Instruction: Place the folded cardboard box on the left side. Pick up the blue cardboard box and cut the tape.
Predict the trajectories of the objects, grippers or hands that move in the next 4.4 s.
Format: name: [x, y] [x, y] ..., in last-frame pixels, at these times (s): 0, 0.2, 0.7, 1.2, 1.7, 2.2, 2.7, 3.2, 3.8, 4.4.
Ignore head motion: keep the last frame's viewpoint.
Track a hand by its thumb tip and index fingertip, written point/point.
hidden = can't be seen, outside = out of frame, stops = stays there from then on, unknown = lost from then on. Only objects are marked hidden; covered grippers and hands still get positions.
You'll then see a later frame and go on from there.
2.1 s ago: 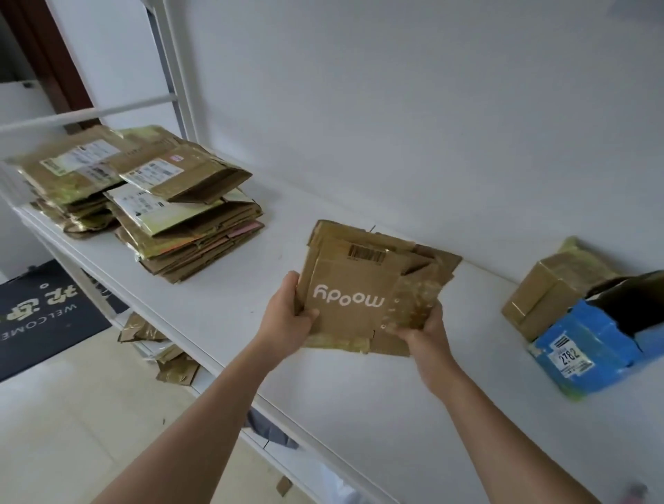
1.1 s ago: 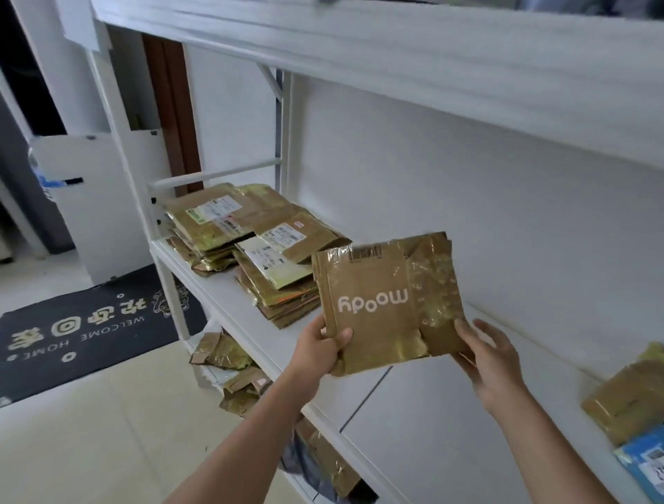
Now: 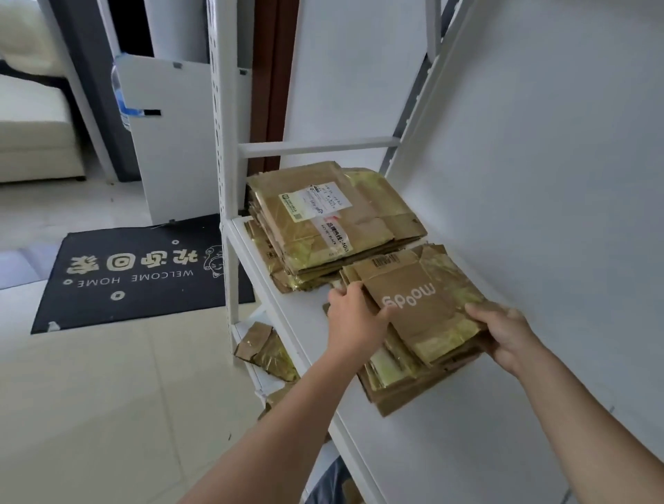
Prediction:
flattened brown "moody" cardboard box: [420, 301] [419, 298] [423, 311] [413, 317] [413, 315] [410, 313] [443, 294] stops
left hand: [395, 299]/[368, 287] [386, 298]/[353, 281] [379, 318]/[368, 268] [383, 334]/[362, 291] [386, 320]/[403, 284] [394, 322]/[399, 281] [471, 332]/[488, 289] outside outside outside
right hand: [460, 310]/[464, 307] [459, 307]/[471, 307] [479, 328]/[505, 335] [468, 341]/[465, 336] [450, 307]/[460, 273] [429, 305]/[443, 293] [504, 354]/[523, 326] outside outside outside

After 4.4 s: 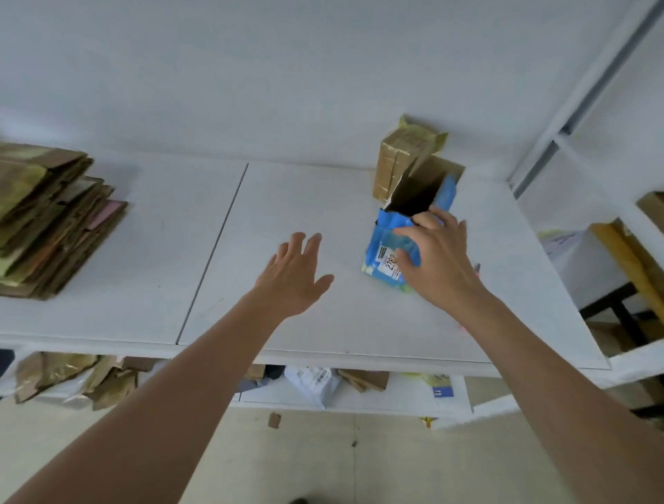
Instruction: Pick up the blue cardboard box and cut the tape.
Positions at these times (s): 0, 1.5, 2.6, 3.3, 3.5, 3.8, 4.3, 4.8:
blue cardboard box: [407, 231] [433, 275] [426, 279] [421, 277] [422, 275] [423, 275] [431, 276] [472, 257]
pink utility knife: [476, 274] [476, 274] [422, 217] [408, 232] [414, 234] [437, 253] [529, 291] [570, 296]
left hand: [332, 273]/[317, 230] [370, 254]/[341, 244] [370, 257]/[337, 238] [354, 247]/[345, 241] [353, 245]/[343, 240] [355, 246]/[343, 241] [354, 246]/[342, 243] [385, 269]/[366, 274]
right hand: [402, 248]/[399, 232] [451, 278]/[442, 256] [401, 214]/[400, 215] [388, 225]/[396, 232] [389, 231]/[403, 234] [407, 250]/[425, 253] [488, 281]/[508, 290] [543, 277]/[547, 284]

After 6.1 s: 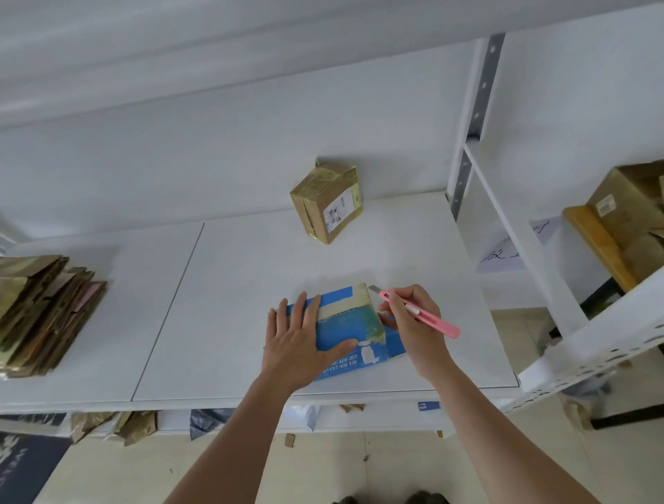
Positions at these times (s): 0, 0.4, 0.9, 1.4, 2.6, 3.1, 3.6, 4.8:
blue cardboard box: [337, 330] [337, 331] [340, 332] [331, 349] [337, 321] [336, 321] [334, 319] [300, 349]
pink utility knife: [417, 313] [413, 306] [437, 342] [459, 353] [428, 322] [427, 318] [455, 356] [415, 341]
left hand: [350, 339]/[316, 292] [349, 338]/[315, 293] [350, 338]/[317, 294] [343, 310]/[297, 301] [363, 326]/[331, 277] [364, 326]/[330, 276] [366, 318]/[322, 279] [285, 333]/[285, 338]
right hand: [393, 296]/[391, 300] [389, 295]/[389, 296] [401, 325]/[403, 332] [426, 329]/[426, 331] [400, 300]/[400, 306] [398, 300]/[402, 310] [425, 332]/[428, 338] [281, 342]/[322, 289]

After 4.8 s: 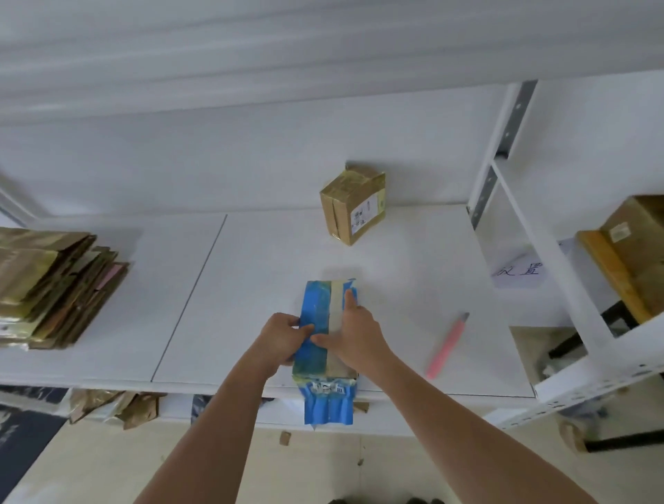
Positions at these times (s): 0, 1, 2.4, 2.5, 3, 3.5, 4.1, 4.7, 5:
blue cardboard box: [327, 343] [330, 345] [330, 326] [331, 326] [331, 325] [332, 327] [330, 328] [335, 337] [332, 330]
pink utility knife: [447, 346] [447, 346] [446, 313] [440, 309] [420, 308] [420, 320] [453, 349] [433, 368] [424, 339]
left hand: [313, 326]/[311, 332] [299, 340]/[298, 341] [362, 338]/[339, 280] [364, 337]/[339, 281] [364, 330]/[339, 281] [363, 332]/[340, 282] [366, 328]/[335, 285] [307, 295]/[291, 303] [335, 316]/[322, 284]
right hand: [310, 334]/[350, 287] [332, 334]/[343, 289] [419, 307]/[416, 302] [410, 302]/[409, 299] [394, 294]/[394, 302] [394, 308]/[397, 315] [417, 333]/[421, 342] [403, 340]/[406, 345] [399, 313]/[400, 319]

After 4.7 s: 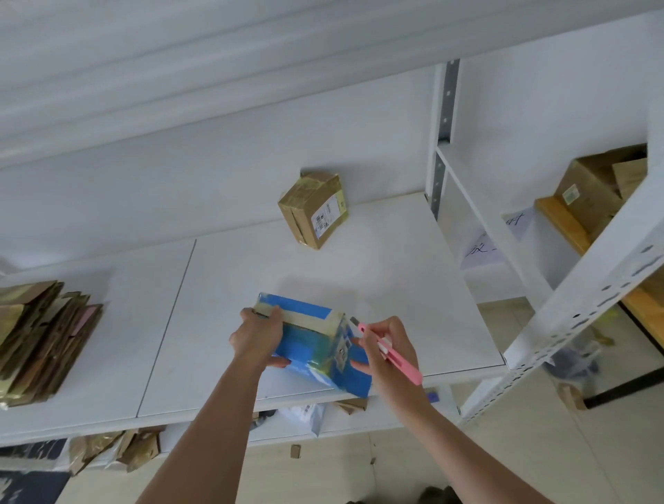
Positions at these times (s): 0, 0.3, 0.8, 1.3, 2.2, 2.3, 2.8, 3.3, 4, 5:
blue cardboard box: [306, 341] [302, 335] [302, 331] [301, 332] [301, 333] [299, 325] [300, 330] [301, 329] stops
pink utility knife: [389, 353] [377, 328] [378, 319] [375, 317] [380, 341] [350, 405] [381, 323] [377, 323] [381, 314] [379, 321]
left hand: [272, 305]/[259, 316] [301, 321]/[287, 292] [321, 336]/[306, 292] [319, 336]/[307, 292] [321, 335]/[306, 291] [321, 328]/[302, 286] [316, 337]/[304, 292] [315, 334]/[304, 291] [315, 332]/[302, 288] [315, 329]/[301, 286]
right hand: [365, 332]/[369, 336] [358, 307]/[360, 313] [356, 302]/[359, 308] [357, 301]/[361, 308] [351, 330]/[356, 341] [326, 391]/[334, 404] [360, 310]/[365, 317] [357, 308]/[363, 317] [361, 300]/[366, 309] [360, 307]/[364, 314]

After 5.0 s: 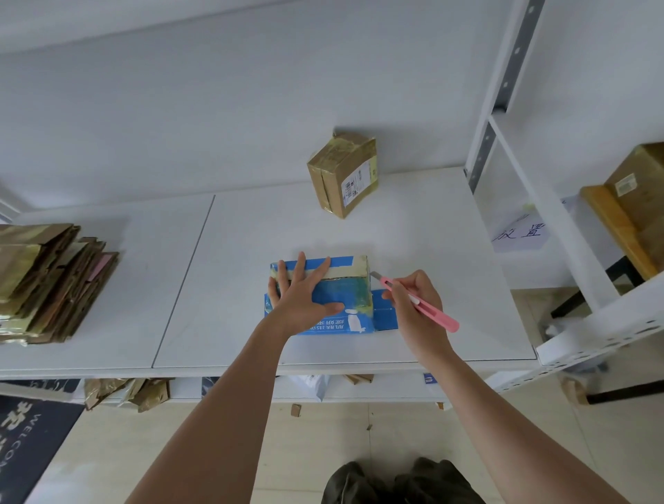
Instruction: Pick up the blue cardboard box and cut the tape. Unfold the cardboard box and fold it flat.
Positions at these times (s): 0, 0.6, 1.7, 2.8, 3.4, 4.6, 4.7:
blue cardboard box: [324, 295] [323, 297] [326, 319] [303, 318] [287, 283] [295, 304] [292, 322]
pink utility knife: [418, 302] [418, 319] [411, 310] stops
left hand: [340, 301]/[329, 256] [335, 301]/[329, 258] [321, 311]/[280, 258] [295, 319]/[278, 309] [271, 326]/[274, 303] [230, 342]/[243, 315] [225, 359]/[246, 339]
right hand: [393, 284]/[397, 292] [393, 297]/[397, 307] [334, 312]/[336, 286] [330, 290]/[348, 307] [349, 253]/[355, 271] [346, 318]/[306, 284] [355, 341]/[307, 310]

